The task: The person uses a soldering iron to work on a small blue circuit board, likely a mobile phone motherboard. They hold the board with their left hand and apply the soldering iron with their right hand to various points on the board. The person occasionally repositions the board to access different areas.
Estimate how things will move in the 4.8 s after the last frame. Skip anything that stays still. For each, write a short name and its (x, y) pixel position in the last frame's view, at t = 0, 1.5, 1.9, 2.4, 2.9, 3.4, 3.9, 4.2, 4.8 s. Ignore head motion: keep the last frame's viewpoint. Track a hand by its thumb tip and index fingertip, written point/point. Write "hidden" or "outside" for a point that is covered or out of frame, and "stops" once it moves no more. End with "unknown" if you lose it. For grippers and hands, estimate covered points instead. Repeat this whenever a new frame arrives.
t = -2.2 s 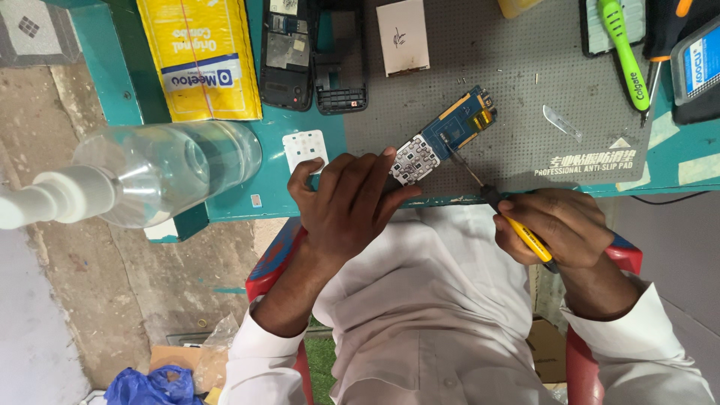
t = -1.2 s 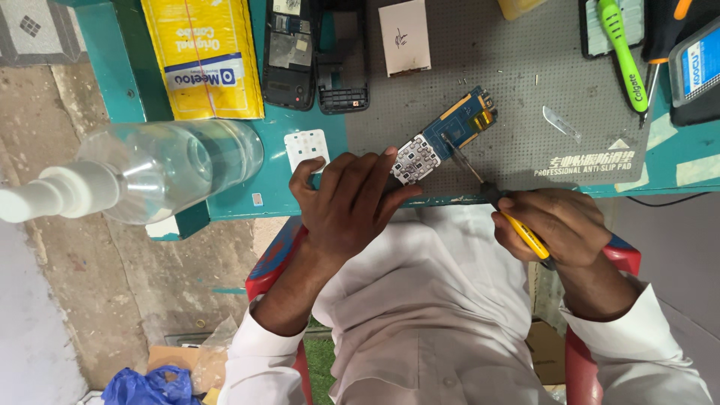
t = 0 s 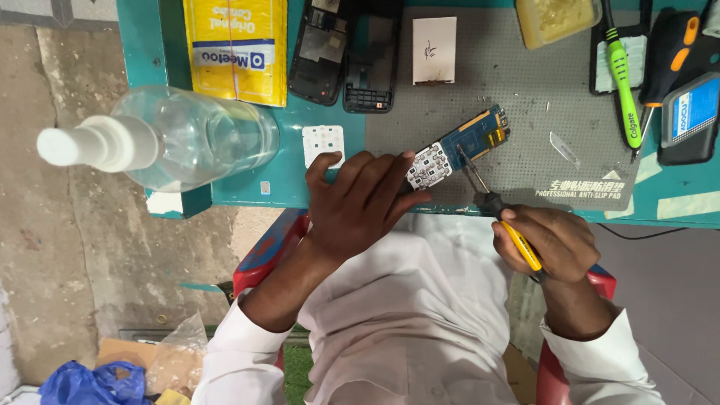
yellow-handled soldering iron: (499, 215) (500, 215) (500, 214) (500, 213) (499, 213) (489, 179) (492, 49) (481, 87) (493, 143)
blue phone circuit board: (456, 149) (452, 153) (452, 152) (452, 151) (454, 149) (439, 124) (434, 18) (429, 56) (441, 100)
left hand: (429, 193)/(406, 154) (427, 198)/(405, 158) (427, 197)/(405, 158) (426, 194)/(404, 157) (425, 195)/(405, 153) (417, 163)/(397, 124) (415, 58)/(396, 16) (412, 95)/(394, 55) (420, 139)/(401, 100)
right hand: (500, 217)/(511, 211) (499, 216)/(511, 212) (498, 216)/(511, 211) (498, 215)/(510, 210) (497, 214)/(510, 210) (481, 179)/(489, 173) (485, 52)/(491, 40) (476, 90)/(481, 78) (490, 146)/(500, 133)

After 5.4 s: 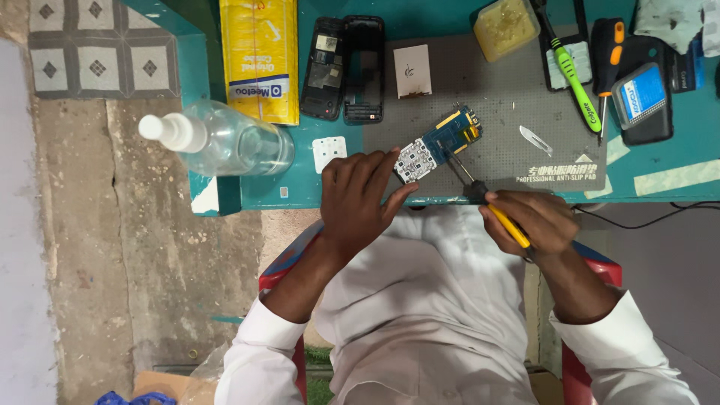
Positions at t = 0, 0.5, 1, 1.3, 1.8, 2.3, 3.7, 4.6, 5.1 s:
yellow-handled soldering iron: (488, 204) (491, 214) (487, 213) (486, 212) (487, 211) (486, 212) (485, 212) (506, 206) (510, 203)
left hand: (414, 185)/(393, 150) (420, 195)/(397, 159) (420, 193)/(398, 158) (421, 194)/(399, 158) (420, 193)/(398, 158) (420, 194)/(398, 159) (418, 194)/(396, 159) (440, 189)/(416, 132) (442, 175)/(426, 131)
right hand: (485, 202)/(495, 194) (488, 215)/(500, 212) (483, 213)/(495, 211) (482, 214)/(494, 211) (483, 211)/(495, 209) (482, 212)/(494, 209) (481, 212)/(494, 210) (502, 209)/(516, 190) (495, 200)/(515, 189)

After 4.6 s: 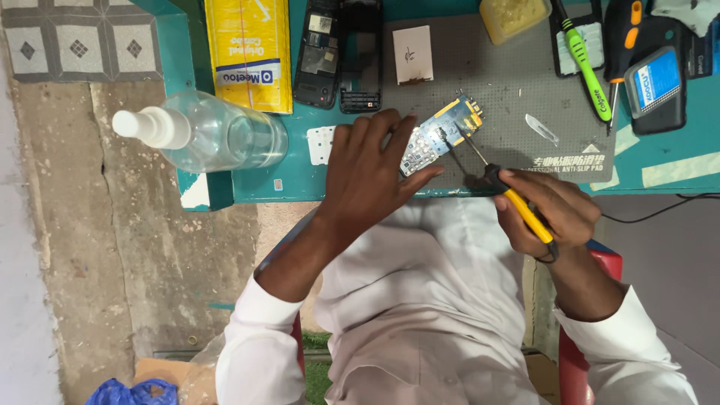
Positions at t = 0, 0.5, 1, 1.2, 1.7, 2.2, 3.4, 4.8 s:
yellow-handled soldering iron: (503, 186) (507, 183) (486, 188) (484, 191) (480, 193) stops
left hand: (437, 172)/(411, 117) (439, 158)/(421, 115) (442, 164)/(428, 111) (438, 155)/(428, 111) (434, 148)/(426, 108) stops
right hand: (499, 189)/(512, 169) (493, 181)/(511, 168) (478, 185)/(489, 177) (476, 186)/(486, 181) (472, 190)/(482, 185) (469, 191)/(477, 184) stops

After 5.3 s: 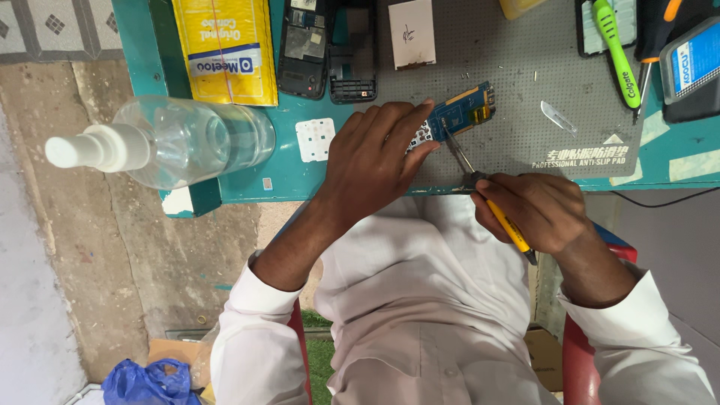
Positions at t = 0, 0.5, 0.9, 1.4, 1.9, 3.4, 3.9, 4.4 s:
yellow-handled soldering iron: (485, 195) (486, 195) (485, 193) (482, 193) (487, 192) (537, 155) (546, 167) (540, 168)
blue phone circuit board: (449, 118) (449, 118) (448, 117) (449, 117) (450, 117) (486, 114) stops
right hand: (475, 189)/(486, 185) (476, 188)/(488, 185) (476, 187)/(488, 184) (475, 188)/(485, 183) (480, 188)/(490, 186) (528, 155)/(539, 143) (540, 162)/(550, 148) (536, 170)/(542, 159)

